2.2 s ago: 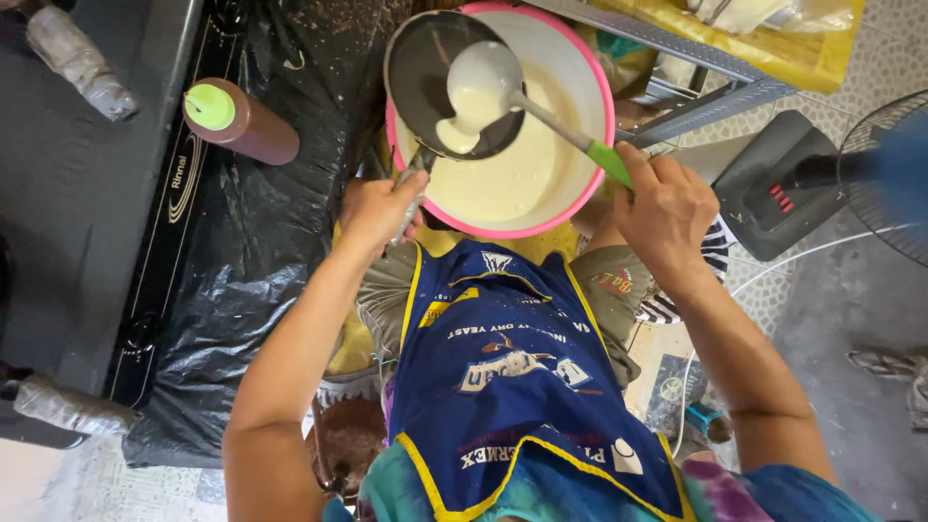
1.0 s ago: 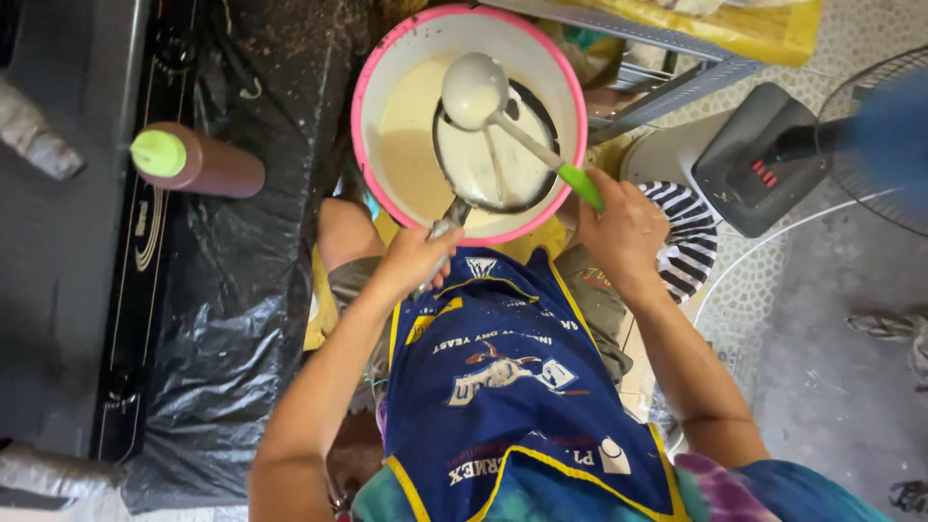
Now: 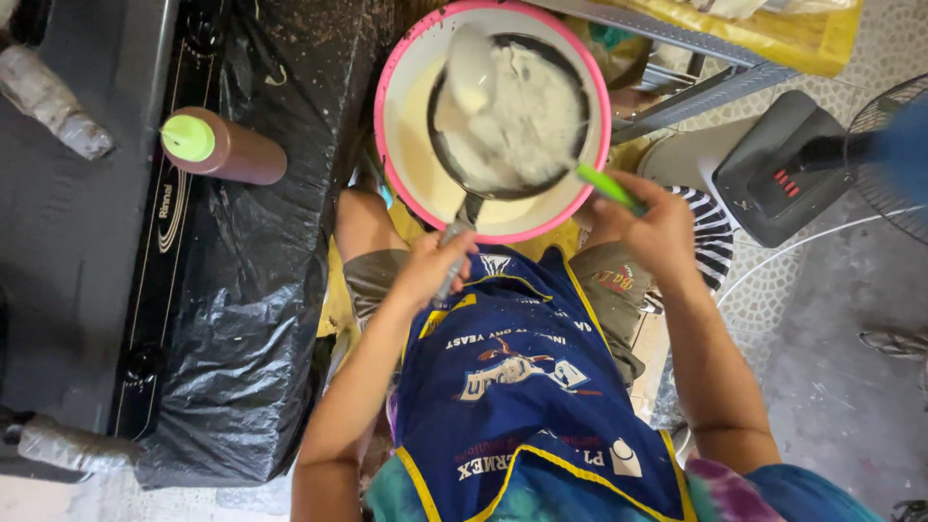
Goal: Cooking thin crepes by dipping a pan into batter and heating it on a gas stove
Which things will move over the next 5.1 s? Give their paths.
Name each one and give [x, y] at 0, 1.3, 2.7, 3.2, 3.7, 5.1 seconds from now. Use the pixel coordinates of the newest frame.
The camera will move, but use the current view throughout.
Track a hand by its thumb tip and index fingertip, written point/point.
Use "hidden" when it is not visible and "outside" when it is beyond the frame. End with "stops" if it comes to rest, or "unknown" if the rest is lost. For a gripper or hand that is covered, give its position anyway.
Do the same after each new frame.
ladle with green handle: [529, 128] [552, 213] [575, 216] stops
chocolate squeeze bottle with green cap: [225, 148] [225, 148] [225, 148] [225, 148] [225, 148] [445, 132]
black crepe pan with wrapped handle: [509, 116] [466, 128] outside hidden hidden [63, 428]
black crepe pan with wrapped handle: [70, 445] [70, 445] [350, 21] outside outside [327, 175]
thin crepe with chocolate stripes: hidden outside [329, 38] outside stops
left hand: [469, 233]/[473, 250] [429, 229]/[412, 235] [54, 413]/[107, 384] unknown
right hand: [594, 206]/[604, 176] [542, 230]/[551, 197] [517, 211]/[454, 175] outside outside [397, 164]/[422, 83]

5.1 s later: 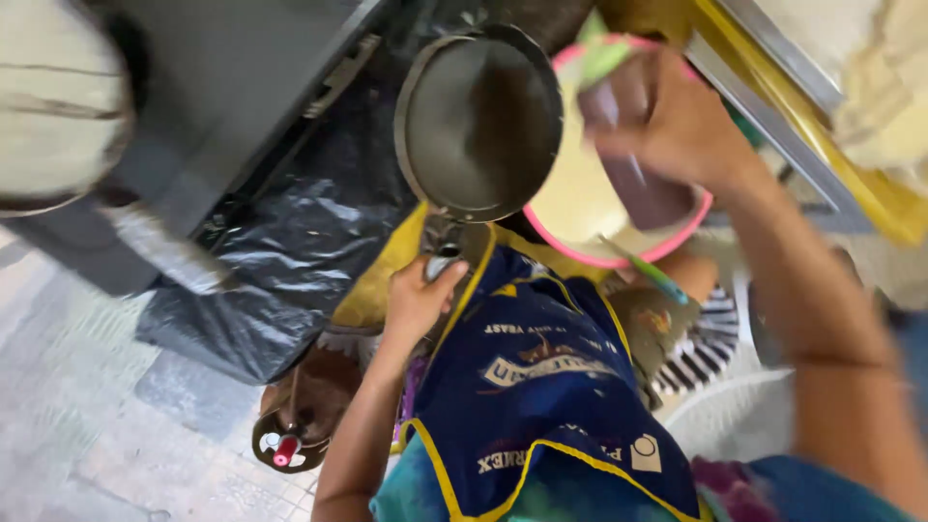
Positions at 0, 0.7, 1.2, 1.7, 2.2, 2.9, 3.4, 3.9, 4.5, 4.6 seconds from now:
ladle with green handle: [645, 270] [645, 270] [661, 255] [678, 239] [695, 223] [695, 169] [728, 130] [703, 172] [770, 173] [750, 172]
chocolate squeeze bottle with green cap: [635, 138] [733, 267] [487, 39] [423, 35] stops
black crepe pan with wrapped handle: [480, 125] [636, 160] outside [534, 62] [603, 135] [635, 118] [621, 108] [685, 141] [700, 157] [706, 162]
left hand: [461, 264]/[446, 280] [562, 262]/[545, 277] [381, 219]/[377, 222] [496, 231]/[473, 243] [538, 213]/[501, 221] [565, 178]/[544, 201] [556, 196]/[552, 224] [618, 193]/[599, 223] [606, 241]/[588, 253] [611, 244]/[592, 256]
right hand: [586, 145]/[637, 88] [683, 259]/[714, 219] [454, 75]/[503, 5] [585, 239]/[598, 210] [743, 265]/[739, 264] [751, 266]/[758, 225] [770, 242]/[788, 198] [738, 271]/[758, 234] [772, 287]/[803, 252] [767, 283]/[794, 248]

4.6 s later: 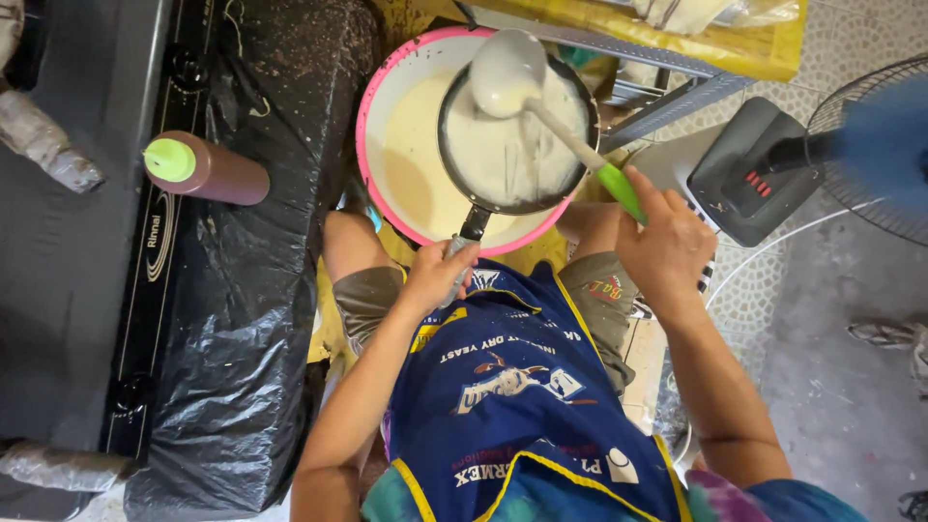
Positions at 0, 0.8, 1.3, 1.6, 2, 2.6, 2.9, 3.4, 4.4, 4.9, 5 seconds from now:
ladle with green handle: [554, 125] [557, 169] [551, 106] [568, 145] [534, 213] [530, 229] hidden hidden [553, 228] stops
black crepe pan with wrapped handle: [516, 133] [447, 125] [479, 131] [450, 126] [500, 157] [443, 128] [411, 132] [409, 126] outside [61, 132] [61, 132]
black crepe pan with wrapped handle: [46, 139] [46, 139] [46, 139] [46, 139] [46, 139] [46, 139] [46, 139] outside [515, 0] outside outside
thin crepe with chocolate stripes: outside outside outside outside outside outside outside outside [515, 1] outside outside
left hand: [480, 246]/[475, 262] [417, 243]/[387, 261] [446, 238]/[444, 255] [423, 242]/[391, 248] [414, 242]/[393, 231] [417, 237]/[400, 242] [420, 244]/[421, 265] [417, 264]/[416, 276] [32, 111]/[75, 120] unknown
right hand: [628, 212]/[629, 171] [601, 228]/[604, 200] [599, 211]/[603, 163] [612, 220]/[614, 185] [567, 244]/[561, 224] [531, 239]/[552, 211] [329, 242]/[307, 211] outside [610, 163]/[565, 153] [708, 35]/outside [699, 37]/outside

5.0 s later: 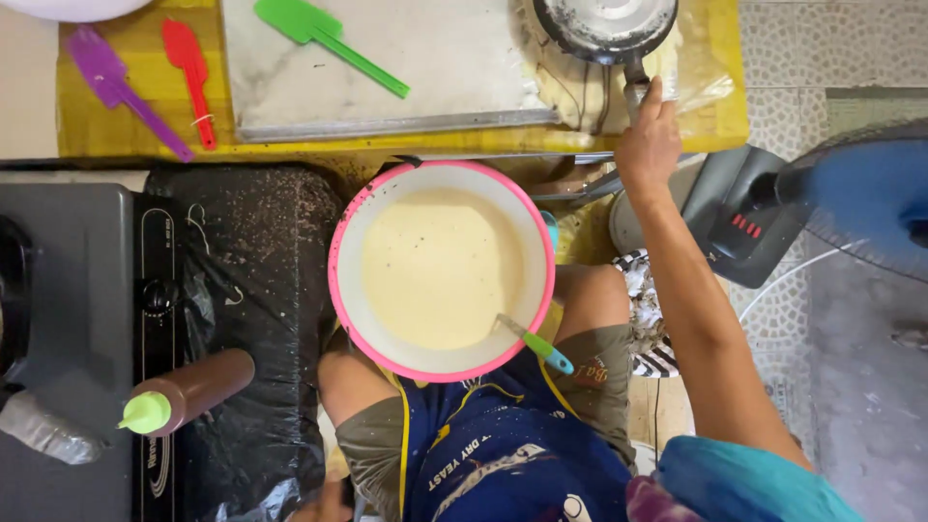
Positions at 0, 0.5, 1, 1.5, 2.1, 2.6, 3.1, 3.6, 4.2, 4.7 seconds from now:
ladle with green handle: [534, 342] [534, 342] [534, 342] [534, 342] [534, 342] [534, 342] [534, 342] [523, 305] [483, 330] [439, 304]
chocolate squeeze bottle with green cap: [190, 391] [190, 391] [256, 376] [332, 359] [546, 351] [318, 352] [204, 375] stops
black crepe pan with wrapped handle: [606, 20] [596, 56] [81, 486] [265, 437] [444, 335] [135, 467] [265, 388] [409, 318] [414, 299] [388, 292]
left hand: [316, 467]/[337, 499] [427, 403]/[414, 390] outside outside [453, 437]/[456, 447] outside outside [404, 416]/[391, 415] [401, 380]/[401, 393] [395, 383]/[420, 391]
right hand: [641, 129]/[662, 75] [601, 125]/[615, 91] [297, 391]/[308, 385] [306, 374]/[321, 311] [510, 385]/[540, 326] [315, 378]/[311, 313] [408, 343]/[392, 321] [584, 298]/[580, 300] [595, 346]/[572, 320] [565, 325]/[537, 304]

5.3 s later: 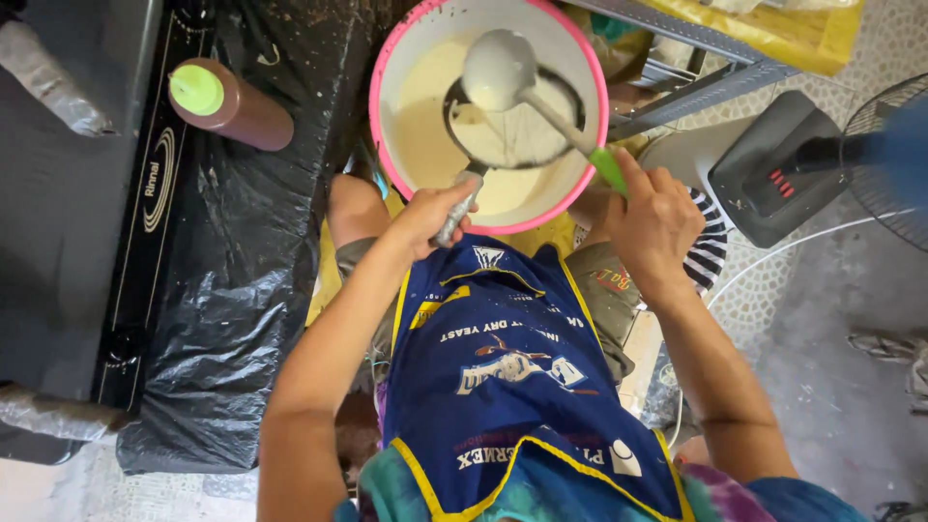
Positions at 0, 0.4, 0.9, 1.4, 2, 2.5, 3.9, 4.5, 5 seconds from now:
ladle with green handle: [544, 110] [599, 100] [574, 123] [575, 156] [541, 200] [570, 212] stops
black crepe pan with wrapped handle: [55, 413] [55, 413] [55, 413] [55, 413] [55, 413] [55, 413] outside outside outside
black crepe pan with wrapped handle: [515, 116] [532, 120] [540, 114] [474, 124] [478, 124] [480, 118] hidden hidden hidden
left hand: [474, 180]/[475, 207] [477, 224]/[466, 237] [487, 233]/[480, 247] [420, 231]/[391, 231] [414, 218]/[394, 209] [408, 228]/[402, 218] unknown
right hand: [622, 189]/[619, 153] [646, 189]/[656, 151] [649, 202]/[651, 169] [615, 203]/[623, 182] [573, 221]/[563, 211] [264, 319]/[249, 305] [706, 131]/[691, 149] [748, 46]/outside outside

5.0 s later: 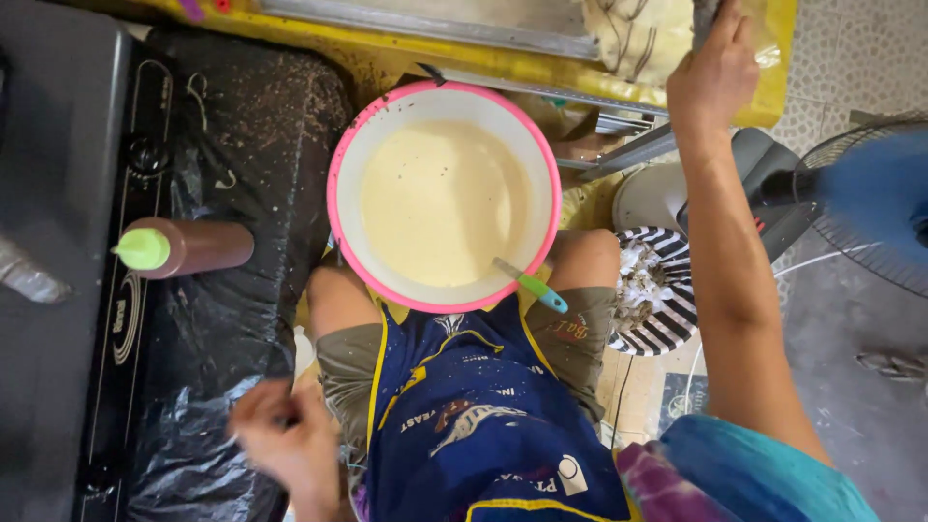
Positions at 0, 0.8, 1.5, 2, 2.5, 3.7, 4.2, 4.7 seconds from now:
ladle with green handle: [529, 284] [529, 284] [529, 284] [529, 284] [529, 284] [535, 250] [455, 231] [442, 226]
chocolate squeeze bottle with green cap: [186, 246] [166, 240] [528, 280] [512, 270] [151, 288] [165, 286] stops
black crepe pan with wrapped handle: [706, 15] [2, 462] [452, 246] [374, 215] outside [406, 204] [393, 185] [386, 174]
left hand: [309, 376]/[282, 387] [221, 513]/[229, 520] [434, 355]/[428, 379] [385, 360]/[384, 376] [212, 497]/[199, 507] [360, 307]/[337, 316] [370, 283]/[379, 304] [401, 298]/[417, 311]
right hand: [700, 54]/outside [178, 294]/[192, 192] [484, 316]/[513, 250] [467, 285]/[495, 223] [173, 318]/[152, 245] [627, 270]/[615, 234] [569, 265]/[552, 239] [561, 266]/[546, 240]

